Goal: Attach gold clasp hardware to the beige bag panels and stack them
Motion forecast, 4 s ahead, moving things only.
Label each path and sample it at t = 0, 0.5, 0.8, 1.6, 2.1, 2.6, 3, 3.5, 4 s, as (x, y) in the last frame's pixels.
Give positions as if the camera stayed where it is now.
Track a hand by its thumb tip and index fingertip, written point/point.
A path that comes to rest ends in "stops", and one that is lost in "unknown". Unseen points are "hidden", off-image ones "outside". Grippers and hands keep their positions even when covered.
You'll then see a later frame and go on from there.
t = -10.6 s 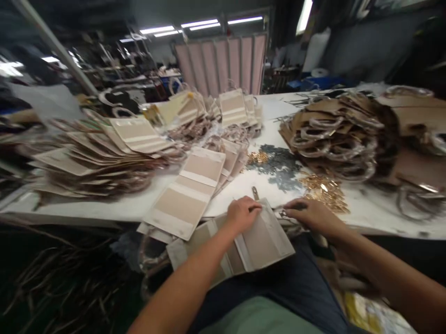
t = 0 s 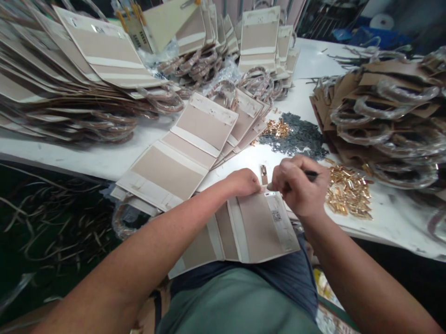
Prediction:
beige and brown bag panel with handles: (230, 232) (233, 230) (233, 230) (232, 231) (227, 233) (229, 230) (227, 226) (227, 225) (221, 226)
dark metal hand tool: (303, 176) (300, 170) (299, 170) (290, 201) (286, 196) (285, 197) (307, 194) (309, 202) (305, 209)
left hand: (262, 191)/(253, 193) (265, 190)/(254, 191) (265, 189)/(255, 191) (265, 190)/(257, 191) (285, 274)/(286, 229) (279, 259)/(286, 224) (273, 256)/(284, 222) stops
right hand: (280, 166)/(286, 186) (293, 158)/(299, 179) (294, 158)/(301, 177) (281, 204)/(278, 196) (279, 201)/(276, 195) (279, 201)/(276, 194) (292, 194)/(290, 194) (335, 176)/(324, 189) (293, 193)/(296, 209)

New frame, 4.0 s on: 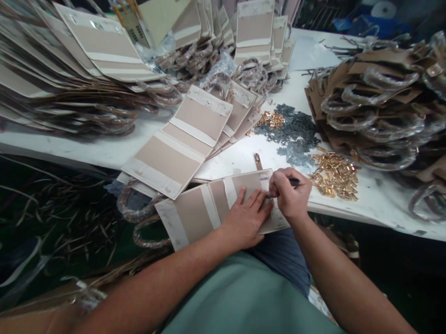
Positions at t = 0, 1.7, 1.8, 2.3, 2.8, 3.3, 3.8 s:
beige and brown bag panel with handles: (217, 208) (219, 209) (218, 208) (249, 249) hidden outside (269, 236)
dark metal hand tool: (289, 185) (344, 213) (350, 229) (320, 246) hidden hidden (377, 239)
left hand: (264, 235)/(273, 202) (264, 234)/(272, 207) (266, 233)/(272, 210) (256, 259)/(246, 218) unknown
right hand: (278, 170)/(282, 186) (323, 196)/(322, 212) (329, 214)/(324, 229) (310, 241)/(293, 213) unknown

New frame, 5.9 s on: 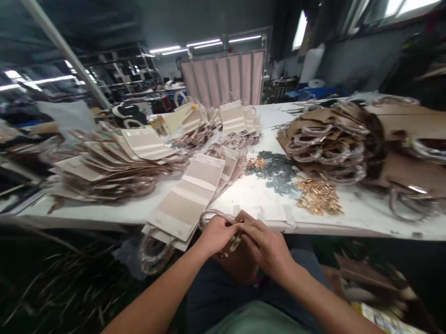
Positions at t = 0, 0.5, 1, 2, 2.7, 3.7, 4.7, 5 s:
beige and brown bag panel with handles: (239, 255) (255, 257) (272, 259) (261, 266) (260, 270) (257, 243) (266, 226) (266, 226)
dark metal hand tool: hidden hidden hidden hidden hidden (303, 259) (303, 245) (304, 244)

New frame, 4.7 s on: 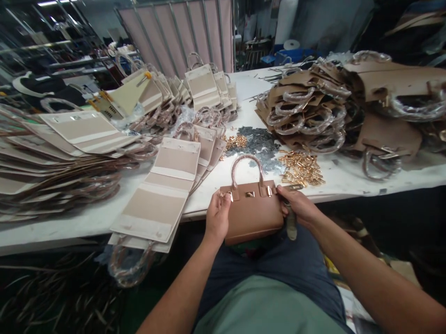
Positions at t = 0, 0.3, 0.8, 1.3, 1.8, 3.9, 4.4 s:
beige and brown bag panel with handles: (252, 212) (253, 211) (250, 215) (250, 217) (250, 218) hidden (278, 217)
dark metal hand tool: (291, 223) (291, 222) (292, 224) (292, 225) (292, 232) hidden hidden
left hand: (228, 195)/(230, 197) (228, 196)/(231, 197) (232, 197)/(227, 202) (231, 198)/(226, 204) (230, 206)/(225, 210) unknown
right hand: (277, 186)/(283, 205) (277, 187)/(283, 205) (271, 190)/(282, 209) (270, 190)/(281, 212) (274, 194)/(284, 216) unknown

